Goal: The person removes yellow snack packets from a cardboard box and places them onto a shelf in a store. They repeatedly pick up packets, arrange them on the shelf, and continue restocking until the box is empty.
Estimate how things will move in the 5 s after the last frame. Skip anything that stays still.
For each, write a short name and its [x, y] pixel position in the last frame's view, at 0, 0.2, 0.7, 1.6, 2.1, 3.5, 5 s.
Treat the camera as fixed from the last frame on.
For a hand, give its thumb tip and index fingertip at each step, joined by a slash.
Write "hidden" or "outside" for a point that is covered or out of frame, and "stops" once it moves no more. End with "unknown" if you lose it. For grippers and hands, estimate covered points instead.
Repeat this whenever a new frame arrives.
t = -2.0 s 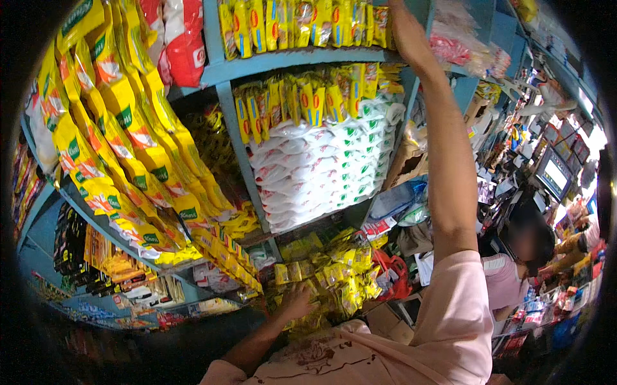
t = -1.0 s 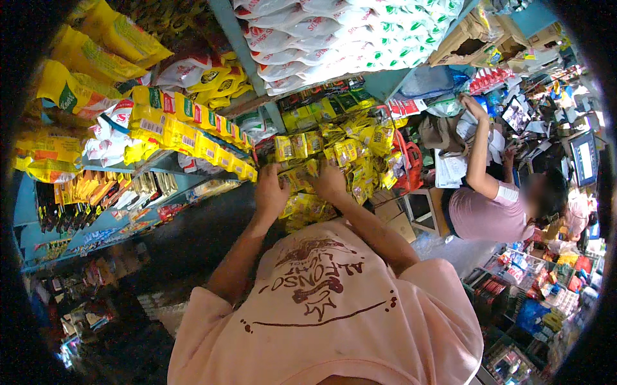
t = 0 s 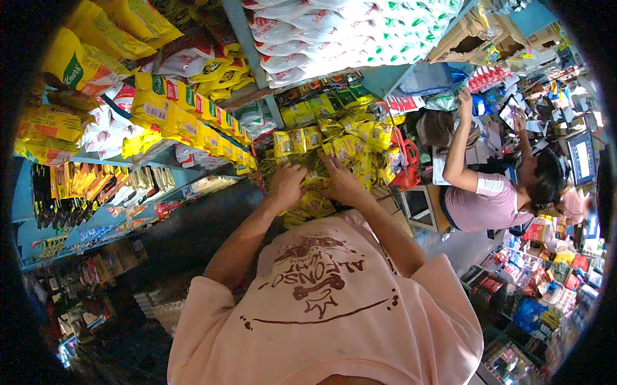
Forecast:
left hand: [302, 188]/[302, 174] [302, 188]/[297, 172] [300, 185]/[289, 144] unknown
right hand: [325, 190]/[327, 158] [322, 186]/[327, 149] [334, 190]/[373, 138] unknown

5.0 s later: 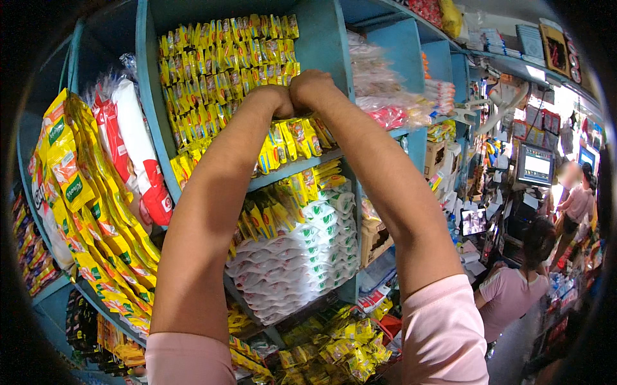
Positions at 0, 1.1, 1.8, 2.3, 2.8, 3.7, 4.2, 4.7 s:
banded bundle of yellow sachets: [297, 108] [317, 122] [317, 122] hidden hidden hidden hidden hidden
banded bundle of yellow sachets: [296, 355] [296, 355] [296, 355] [296, 355] [296, 361] [296, 373] [311, 384] outside
left hand: [285, 122]/[283, 109] [334, 136]/[305, 114] [305, 126]/[289, 100] [243, 173]/[219, 134] [313, 344]/[315, 328] [293, 384]/[284, 372] [312, 379]/[290, 369] [307, 376]/[296, 376]
right hand: [296, 104]/[299, 92] [322, 79]/[315, 79] [311, 96]/[315, 96] [288, 109]/[302, 98] [339, 248]/[338, 238] outside/[307, 375] outside/[320, 382] outside

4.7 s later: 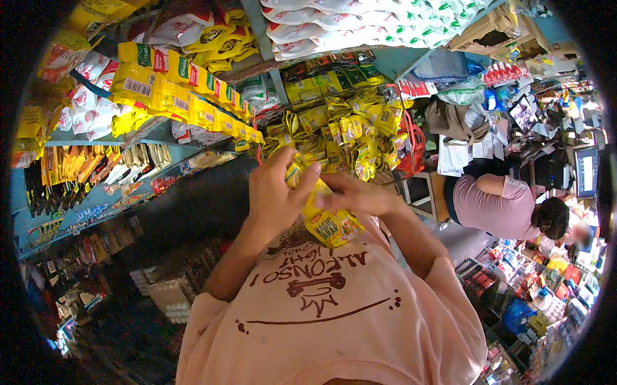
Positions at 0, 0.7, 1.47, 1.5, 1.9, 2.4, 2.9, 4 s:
banded bundle of yellow sachets: [317, 199] [324, 217] [314, 190] [314, 188] [311, 179] [329, 172] [319, 144] [340, 168]
left hand: [318, 166]/[299, 159] [335, 192]/[320, 180] [317, 148]/[297, 154] [316, 149]/[297, 155] [304, 141]/[298, 143] [274, 107]/[293, 110] [237, 79]/[269, 79] [325, 131]/[288, 89]
right hand: [312, 213]/[309, 183] [341, 262]/[309, 237] [317, 220]/[318, 184] [316, 219]/[317, 185] [312, 210]/[323, 172] [322, 202]/[351, 142] [373, 161]/[387, 146] [398, 183]/[415, 175]

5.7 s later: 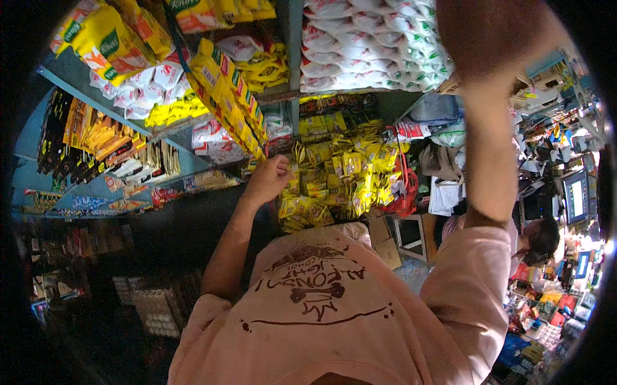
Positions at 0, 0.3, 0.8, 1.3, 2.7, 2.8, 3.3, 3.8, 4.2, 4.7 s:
banded bundle of yellow sachets: hidden hidden [317, 183] [333, 191] [314, 206] [308, 205] [310, 202] [305, 168] [311, 165] [317, 164]
left hand: [293, 173]/[287, 162] [291, 174]/[290, 158] [294, 169]/[296, 159] [320, 209]/[318, 189] [315, 195]/[304, 193] [303, 191]/[302, 196] [301, 193]/[305, 194] [292, 177]/[285, 155] [312, 182]/[283, 151] [315, 179]/[290, 150]

